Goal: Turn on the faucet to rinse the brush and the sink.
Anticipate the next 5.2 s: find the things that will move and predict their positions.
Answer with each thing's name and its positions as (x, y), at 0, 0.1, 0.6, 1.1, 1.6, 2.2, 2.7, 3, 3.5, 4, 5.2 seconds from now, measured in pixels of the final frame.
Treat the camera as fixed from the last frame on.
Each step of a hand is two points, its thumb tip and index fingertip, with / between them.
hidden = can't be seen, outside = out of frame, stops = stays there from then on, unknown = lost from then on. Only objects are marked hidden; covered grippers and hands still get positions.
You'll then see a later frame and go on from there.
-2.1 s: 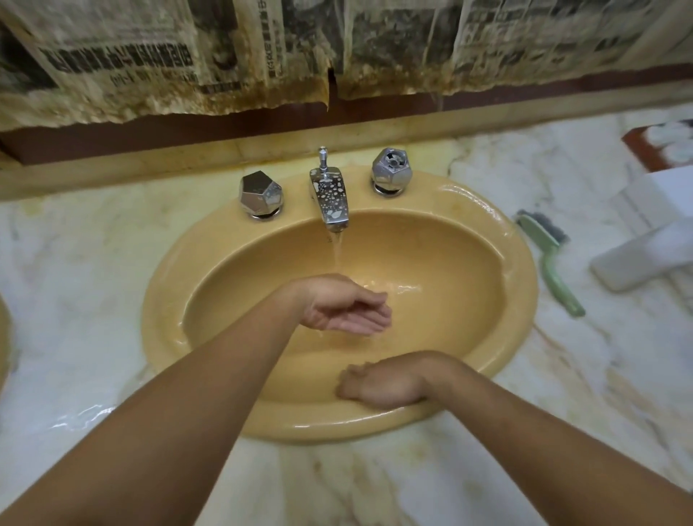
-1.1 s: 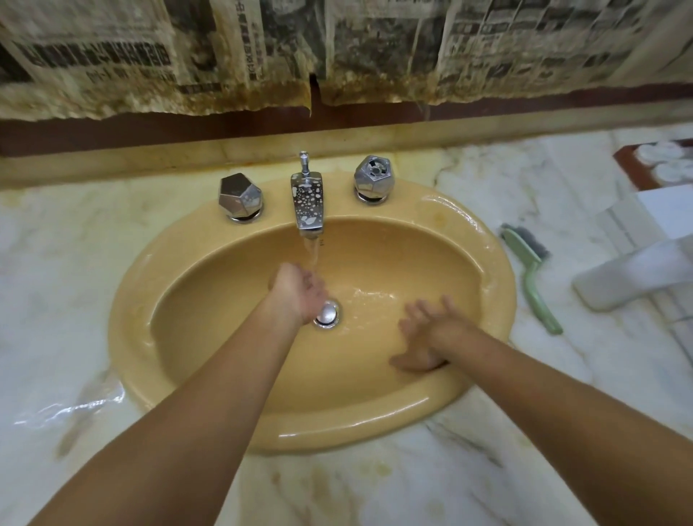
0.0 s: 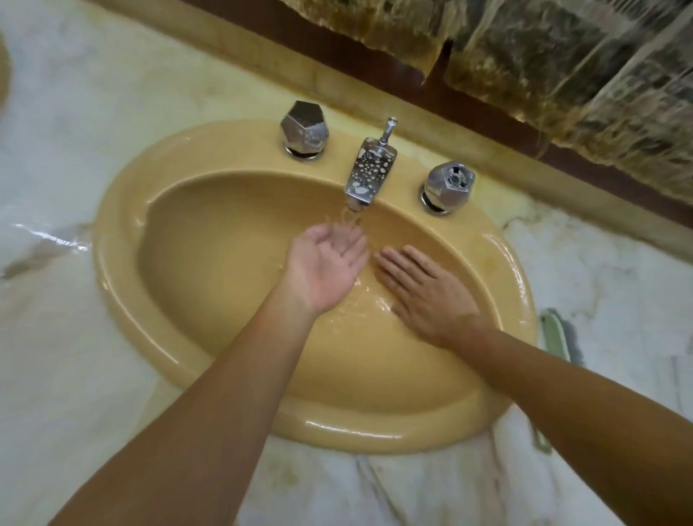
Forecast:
left hand: (334, 232)/(360, 228) (351, 232)/(386, 239) (310, 224)/(338, 217) (315, 385)/(298, 360) (241, 310)/(251, 254) (256, 324)/(260, 276) (245, 322)/(246, 274) (291, 361)/(269, 337) (209, 224)/(243, 167) (240, 179)/(268, 134) (215, 162)/(215, 113)
right hand: (388, 303)/(376, 263) (392, 321)/(378, 283) (398, 304)/(376, 273) (382, 383)/(393, 346) (312, 210)/(281, 216) (319, 259)/(305, 265) (344, 238)/(328, 239) (369, 334)/(355, 358) (358, 227)/(344, 207) (310, 233)/(293, 214) (347, 210)/(334, 191)

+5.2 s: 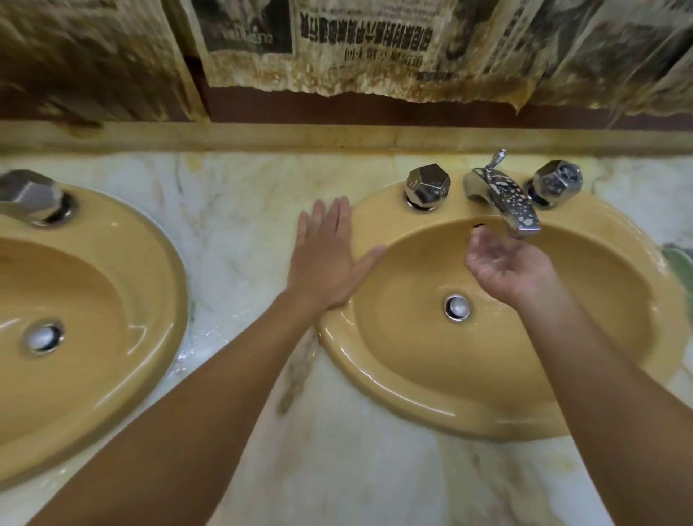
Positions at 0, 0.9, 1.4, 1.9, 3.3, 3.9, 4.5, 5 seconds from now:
left hand: (375, 245)/(342, 202) (359, 259)/(346, 220) (372, 320)/(361, 328) (375, 346)/(363, 349) (462, 277)/(494, 295) (535, 286)/(567, 297) (562, 420)/(543, 392) (550, 411)/(540, 394)
right hand: (494, 238)/(479, 227) (512, 231)/(505, 224) (438, 263)/(414, 273) (469, 281)/(478, 281) (588, 390)/(565, 383) (637, 414)/(652, 388) (626, 365)/(650, 338) (603, 376)/(660, 362)

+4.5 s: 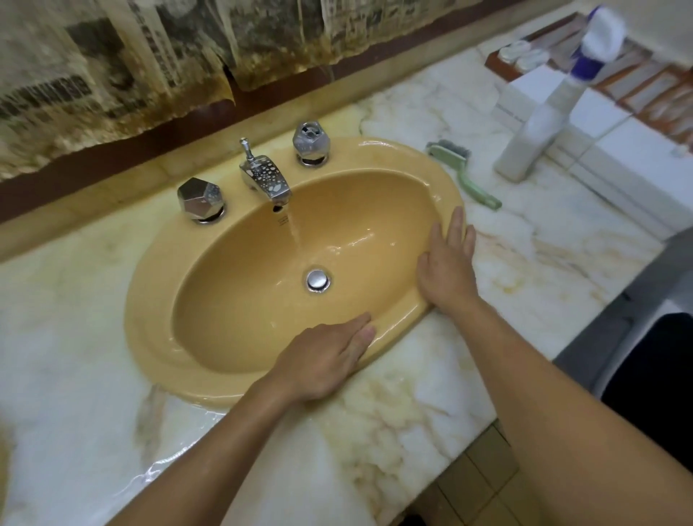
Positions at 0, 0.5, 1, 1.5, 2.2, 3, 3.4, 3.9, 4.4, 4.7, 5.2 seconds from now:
left hand: (370, 330)/(376, 313) (370, 327)/(374, 316) (285, 223)/(306, 213) (310, 213)/(327, 206) (347, 240)/(367, 245) (392, 183)/(405, 175) (374, 209)/(397, 216) (268, 246)/(277, 225) (349, 137)/(365, 149) (286, 224)/(303, 212) (285, 210)/(295, 194)
right hand: (431, 255)/(440, 224) (415, 273)/(448, 238) (407, 282)/(446, 244) (421, 267)/(454, 223) (435, 245)/(444, 217) (467, 169)/(453, 153) (425, 198)/(423, 164) (390, 171)/(381, 150) (378, 178)/(379, 142) (321, 178)/(321, 134) (380, 181)/(374, 145)

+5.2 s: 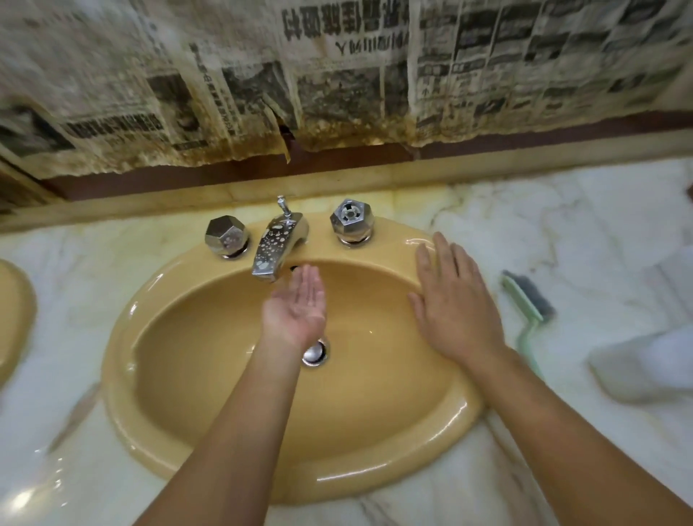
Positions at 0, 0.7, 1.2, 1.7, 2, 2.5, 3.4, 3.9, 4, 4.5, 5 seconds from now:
left hand: (291, 279)/(310, 266) (265, 301)/(285, 287) (454, 322)/(460, 312) (225, 335)/(212, 286) (192, 313)/(197, 265) (195, 307)/(200, 267) (189, 297)/(192, 259) (189, 301)/(194, 262) (190, 302)/(194, 263) (187, 297)/(190, 258) (194, 299)/(191, 258)
right hand: (413, 293)/(429, 248) (354, 270)/(379, 212) (453, 362)/(474, 309) (410, 297)/(422, 245) (300, 282)/(279, 285) (255, 304)/(245, 300) (303, 279)/(295, 278) (255, 304)/(242, 303) (191, 296)/(204, 297) (266, 253)/(275, 247) (285, 274)/(262, 277)

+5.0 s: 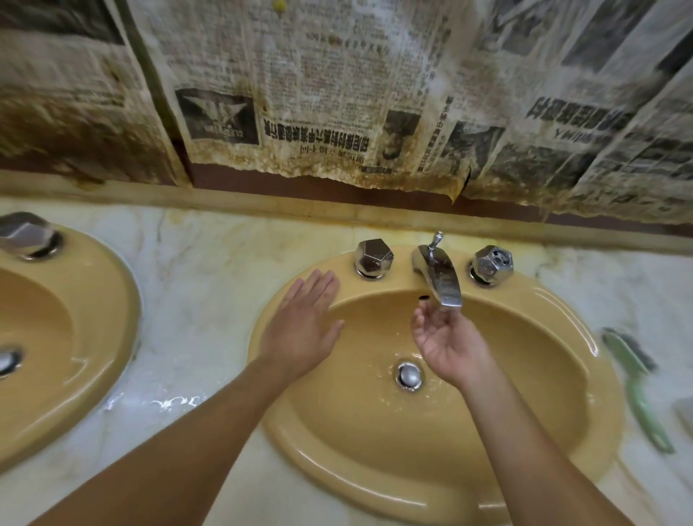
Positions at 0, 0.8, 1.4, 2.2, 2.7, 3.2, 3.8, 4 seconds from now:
left hand: (343, 315)/(336, 272) (400, 248)/(392, 253) (398, 268)/(368, 228) (407, 250)/(396, 254) (378, 339)/(394, 286) (448, 322)/(449, 314) (514, 245)/(495, 247) (519, 254)/(503, 247)
right hand: (440, 305)/(424, 305) (399, 191)/(393, 228) (437, 313)/(427, 308) (414, 181)/(399, 216) (448, 311)/(444, 314) (529, 241)/(512, 260) (586, 234)/(570, 238) (587, 254)/(568, 254)

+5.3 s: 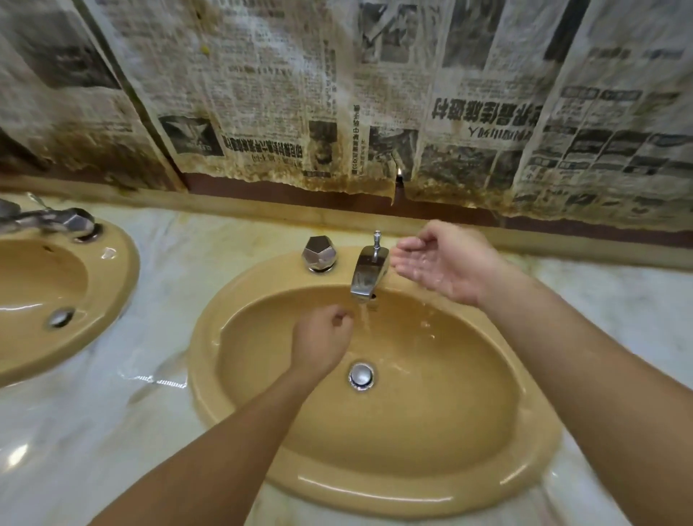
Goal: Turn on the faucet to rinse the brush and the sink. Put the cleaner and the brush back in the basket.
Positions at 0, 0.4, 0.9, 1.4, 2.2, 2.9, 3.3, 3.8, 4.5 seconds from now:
green scrub brush: (588, 425) (588, 425) (588, 425) (588, 425) (588, 425) (588, 425) (588, 425) (604, 397) (544, 462)
white spray cleaner bottle with purple collar: outside outside outside outside outside outside outside outside (662, 456)
left hand: (343, 321)/(351, 313) (337, 302)/(334, 318) (276, 309)/(289, 271) (279, 308)/(290, 269) (279, 309)/(286, 270) (305, 375)/(314, 311) (466, 399)/(475, 355) (644, 468)/(617, 449) (503, 479)/(495, 459)
right hand: (419, 242)/(402, 251) (427, 268)/(430, 252) (358, 303)/(363, 322) (418, 274)/(421, 250) (413, 309)/(443, 275) (384, 442)/(399, 359) (643, 425)/(631, 358) outside outside

